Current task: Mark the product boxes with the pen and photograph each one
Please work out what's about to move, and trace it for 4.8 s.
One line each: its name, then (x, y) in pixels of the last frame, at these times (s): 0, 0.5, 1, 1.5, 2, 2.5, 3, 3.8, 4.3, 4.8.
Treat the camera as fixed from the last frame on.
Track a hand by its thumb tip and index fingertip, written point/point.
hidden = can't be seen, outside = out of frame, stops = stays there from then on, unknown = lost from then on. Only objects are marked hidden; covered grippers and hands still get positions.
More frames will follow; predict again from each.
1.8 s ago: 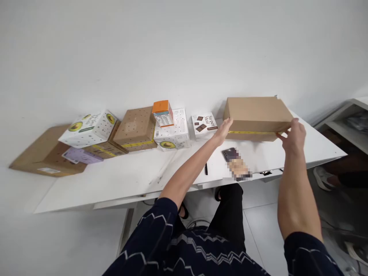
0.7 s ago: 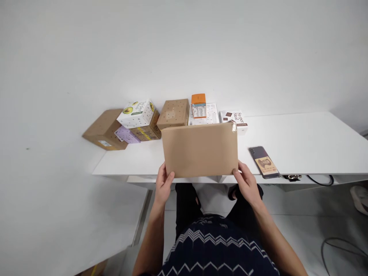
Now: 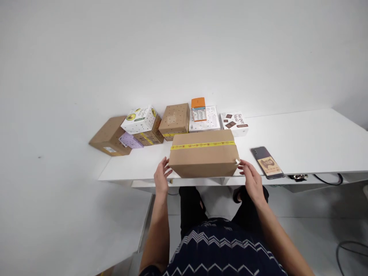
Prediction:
large flat brown cardboard box with yellow tape: (204, 153) (205, 150) (206, 154) (208, 155) (214, 155) (210, 154) stops
black pen: hidden hidden hidden hidden (255, 156) (260, 139) (241, 134) (238, 135) (262, 143) hidden
left hand: (161, 162)/(166, 157) (175, 152)/(178, 151) (181, 172)/(174, 161) (186, 176)/(172, 159) (196, 174)/(192, 162) (235, 158)/(233, 150) (233, 155)/(233, 153) stops
right hand: (245, 165)/(240, 160) (234, 159)/(235, 150) (234, 178)/(237, 168) (236, 159)/(235, 153) (254, 156)/(250, 152) (256, 128)/(248, 133) (228, 134)/(230, 137) (227, 135)/(228, 139) (253, 136)/(250, 133) (238, 155)/(232, 151)

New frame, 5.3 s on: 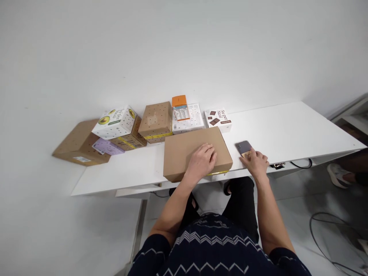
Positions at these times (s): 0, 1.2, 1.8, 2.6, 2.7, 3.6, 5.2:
large flat brown cardboard box with yellow tape: (197, 154) (197, 154) (197, 154) (197, 154) (197, 154) (197, 154) (295, 143)
smartphone with tan sticker on its back: (248, 153) (203, 159) (202, 155) (207, 155) (217, 154) (243, 154) hidden
left hand: (215, 153)/(216, 151) (198, 154)/(204, 153) (197, 153)/(202, 150) (198, 149)/(202, 149) (199, 147)/(202, 149) (199, 147)/(201, 149) (240, 154)/(241, 135)
right hand: (242, 157)/(252, 149) (221, 142)/(202, 145) (219, 144)/(202, 144) (223, 143)/(205, 143) (234, 142)/(215, 141) (236, 153)/(242, 148) (317, 166)/(311, 160)

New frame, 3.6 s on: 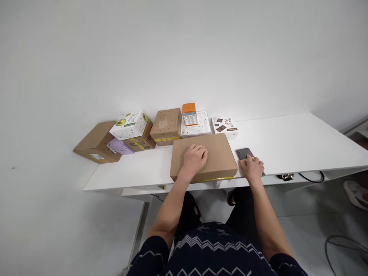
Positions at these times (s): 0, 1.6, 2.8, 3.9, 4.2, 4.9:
large flat brown cardboard box with yellow tape: (203, 158) (298, 151) (275, 115) stops
white Super Meal box: (224, 126) (224, 126) (223, 126) (198, 166) stops
left hand: (205, 151)/(207, 154) (245, 159)/(246, 141) (222, 132)/(217, 129) (185, 172)/(184, 168) stops
right hand: (242, 160)/(248, 155) (325, 176)/(320, 170) (244, 131)/(242, 132) (215, 178)/(212, 178) (227, 161)/(229, 153) (228, 160)/(229, 160)

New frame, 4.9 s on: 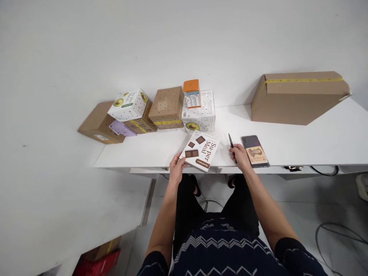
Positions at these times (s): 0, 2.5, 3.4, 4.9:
black pen: (232, 148) (236, 163) hidden (217, 135)
white Super Meal box: (200, 151) (212, 152) stops
left hand: (185, 157)/(183, 152) (197, 161)/(195, 158) (196, 159)/(191, 152) (208, 152)/(211, 151)
right hand: (231, 149)/(232, 148) (231, 159)/(229, 160) unknown

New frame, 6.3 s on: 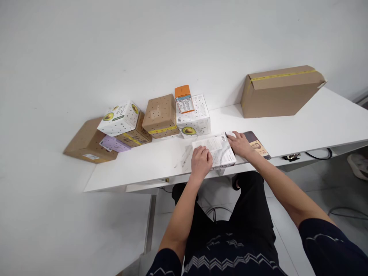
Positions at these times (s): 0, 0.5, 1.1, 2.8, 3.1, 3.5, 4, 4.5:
smartphone with tan sticker on its back: (256, 146) (251, 143) (260, 144) (209, 163) (244, 150) (246, 141) (243, 143) (246, 145)
right hand: (231, 143)/(225, 138) (244, 148)/(256, 138) (272, 138)/(251, 135) (216, 153)/(198, 155) (252, 144)/(238, 140) (244, 145)/(249, 135) (239, 147)/(239, 144) (231, 153)/(228, 146)

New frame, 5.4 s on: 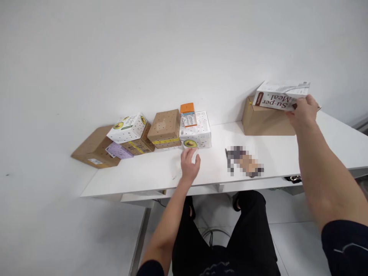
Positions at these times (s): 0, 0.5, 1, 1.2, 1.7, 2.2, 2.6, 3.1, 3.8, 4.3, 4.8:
black pen: (227, 158) (229, 154) (227, 165) (229, 163) (237, 167) (225, 163) (230, 172) (231, 171) stops
white Super Meal box: (261, 116) (281, 96) stops
small orange box: (188, 115) (191, 113) (198, 161) (203, 164) (207, 163) (211, 165) (215, 167) (213, 165) (212, 162) (213, 164) (214, 166)
left hand: (197, 154)/(197, 147) (195, 116)/(188, 108) (198, 169)/(193, 159) (207, 172)/(204, 163) (210, 172)/(202, 161) (207, 167)/(206, 162) (210, 170)/(206, 159) (206, 169)/(204, 163) (204, 167)/(199, 159) (207, 167)/(202, 158) (211, 175)/(205, 162)

